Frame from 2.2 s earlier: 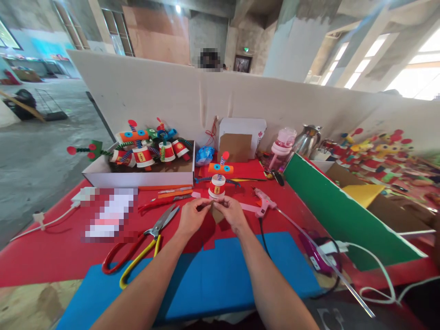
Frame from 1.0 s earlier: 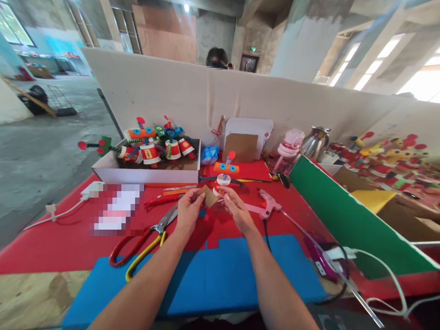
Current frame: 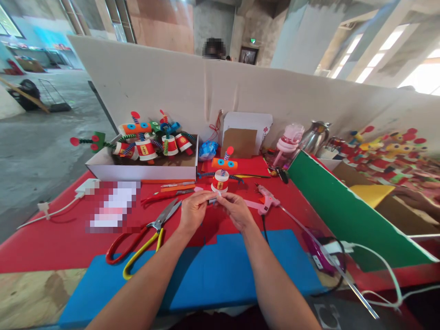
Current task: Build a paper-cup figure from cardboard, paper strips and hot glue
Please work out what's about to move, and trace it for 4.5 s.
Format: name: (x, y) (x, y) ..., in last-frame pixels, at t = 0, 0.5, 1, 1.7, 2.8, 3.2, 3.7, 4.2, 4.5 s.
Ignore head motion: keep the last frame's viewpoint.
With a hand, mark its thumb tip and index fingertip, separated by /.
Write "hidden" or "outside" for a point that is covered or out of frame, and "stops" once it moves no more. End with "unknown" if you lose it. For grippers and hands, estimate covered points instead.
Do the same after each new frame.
small brown and white cardboard piece: (214, 198) (216, 190) (212, 194) (214, 192) (218, 196) (217, 197) (222, 195) stops
scissors with red and yellow handles: (150, 232) (150, 232) (150, 232) (150, 232) (151, 231) (148, 234) (184, 248) (203, 232) (205, 230)
left hand: (204, 200)/(218, 196) (203, 189)/(207, 185) (211, 198)/(215, 189) (210, 190)/(209, 191) (144, 237)/(143, 235) (131, 251)/(138, 226) (184, 255)/(191, 240) (202, 250)/(204, 221) (200, 247)/(203, 223)
right hand: (217, 197)/(215, 198) (220, 195)/(215, 197) (214, 198)/(211, 197) (219, 192)/(216, 190) (219, 189)/(217, 196) (217, 192)/(216, 197) (226, 191)/(223, 199) stops

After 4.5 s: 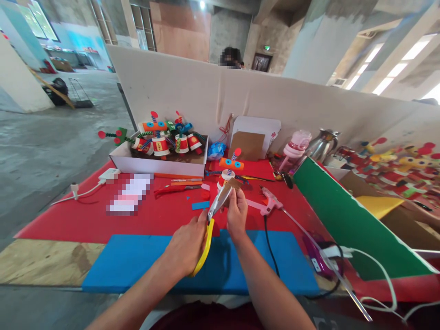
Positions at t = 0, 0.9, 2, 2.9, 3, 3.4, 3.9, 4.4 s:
left hand: (204, 237)/(208, 216) (204, 236)/(209, 218) (206, 238)/(208, 225) (206, 239)/(209, 230) (205, 240)/(208, 231) (204, 236)/(207, 223) stops

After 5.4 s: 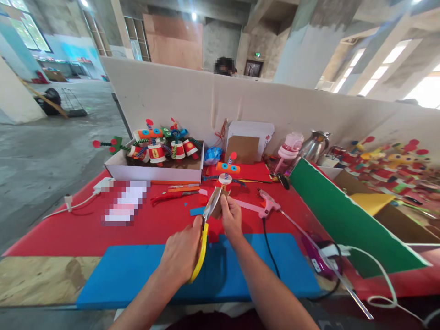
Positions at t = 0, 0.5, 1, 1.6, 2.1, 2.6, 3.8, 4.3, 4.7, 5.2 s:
small brown and white cardboard piece: (219, 204) (215, 206) (213, 209) (218, 198) (219, 196) (210, 198) (216, 200) stops
scissors with red and yellow handles: (205, 225) (203, 225) (202, 221) (186, 221) (188, 221) (189, 222) (197, 225) stops
left hand: (196, 239)/(200, 227) (195, 238)/(199, 224) (195, 234)/(198, 221) (192, 226)/(190, 215) (193, 226)/(190, 216) (193, 227)/(192, 217) (186, 236)/(194, 223) stops
right hand: (221, 195)/(218, 208) (218, 197)/(215, 208) (218, 197)/(217, 211) (219, 195)/(221, 196) (220, 195)/(224, 196) (215, 199)/(216, 192) (215, 199)/(215, 195) stops

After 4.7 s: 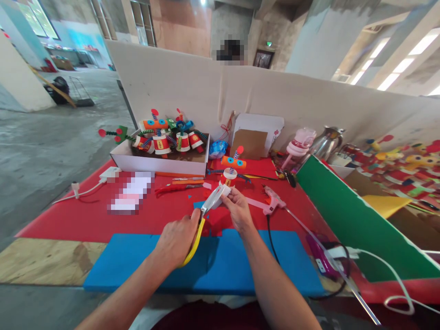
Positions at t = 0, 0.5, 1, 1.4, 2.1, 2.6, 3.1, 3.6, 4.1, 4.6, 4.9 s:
small brown and white cardboard piece: (221, 195) (221, 196) (219, 196) (219, 196) (218, 196) (221, 195) (226, 193) (233, 188) stops
scissors with red and yellow handles: (201, 218) (201, 218) (201, 217) (201, 217) (197, 216) (158, 226) (175, 223) (206, 211) stops
left hand: (192, 227)/(198, 218) (192, 229)/(198, 219) (191, 226)/(197, 217) (192, 227)/(197, 219) (188, 231)/(193, 217) (154, 228)/(153, 223) (169, 229)/(172, 218) (194, 216)/(202, 203) stops
right hand: (220, 193)/(219, 190) (220, 193)/(219, 190) (215, 197)/(215, 193) (215, 197)/(215, 192) (218, 194)/(217, 190) (225, 190)/(226, 192) (226, 192)/(229, 187) (231, 187)/(231, 184) stops

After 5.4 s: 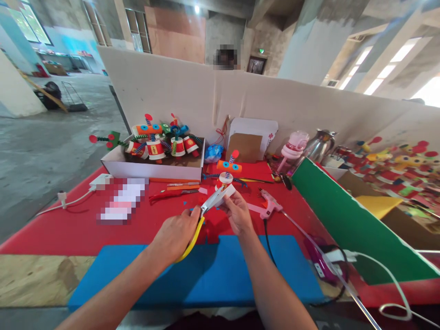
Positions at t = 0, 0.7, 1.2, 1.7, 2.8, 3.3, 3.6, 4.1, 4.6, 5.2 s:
small brown and white cardboard piece: (225, 194) (225, 195) (224, 196) (223, 199) (206, 188) (208, 191) (208, 192) (217, 197) (210, 189) (211, 187)
scissors with red and yellow handles: (201, 217) (201, 220) (184, 218) (138, 237) stops
left hand: (189, 222)/(196, 214) (191, 226)/(197, 221) (174, 227)/(179, 216) (138, 238)/(139, 226) (211, 188)/(207, 190) (217, 198)/(212, 195) (217, 200)/(213, 198) (215, 199)/(217, 200) (213, 191)/(208, 197) (214, 194)/(212, 197)
right hand: (224, 194)/(222, 191) (223, 194)/(222, 190) (226, 192)/(224, 192) (225, 191)/(226, 195) (209, 195)/(214, 200) (214, 198)/(215, 202) (215, 199)/(216, 203) (218, 197)/(218, 201) (212, 203)/(214, 203) (213, 198)/(213, 203)

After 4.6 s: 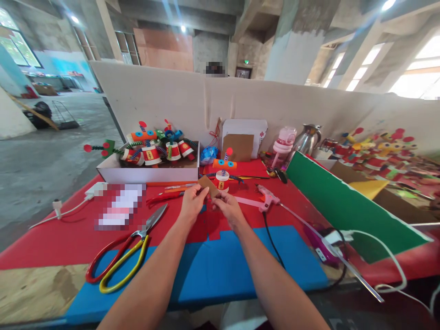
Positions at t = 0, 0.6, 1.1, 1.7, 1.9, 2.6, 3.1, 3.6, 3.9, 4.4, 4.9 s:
small brown and white cardboard piece: (208, 186) (209, 184) (208, 186) (210, 187) (211, 186) (216, 196) (217, 197) (215, 196) (203, 187) stops
thin cardboard sliver: hidden hidden hidden hidden hidden hidden hidden hidden (262, 258) (248, 262) hidden
left hand: (211, 187)/(207, 194) (212, 190)/(210, 194) (212, 193)/(209, 196) (211, 192)/(211, 196) (214, 191)/(210, 197) (221, 196)/(217, 197) (220, 196)/(215, 194) (217, 193)/(211, 192) (205, 187)/(199, 185) stops
right hand: (211, 199)/(213, 199) (211, 194)/(212, 199) (213, 194)/(213, 201) (215, 192)/(214, 201) (224, 185)/(218, 193) (215, 194)/(215, 191) (216, 193)/(214, 188) (218, 191)/(216, 186) (256, 190)/(251, 186) (252, 273)/(244, 278) (224, 187)/(223, 189)

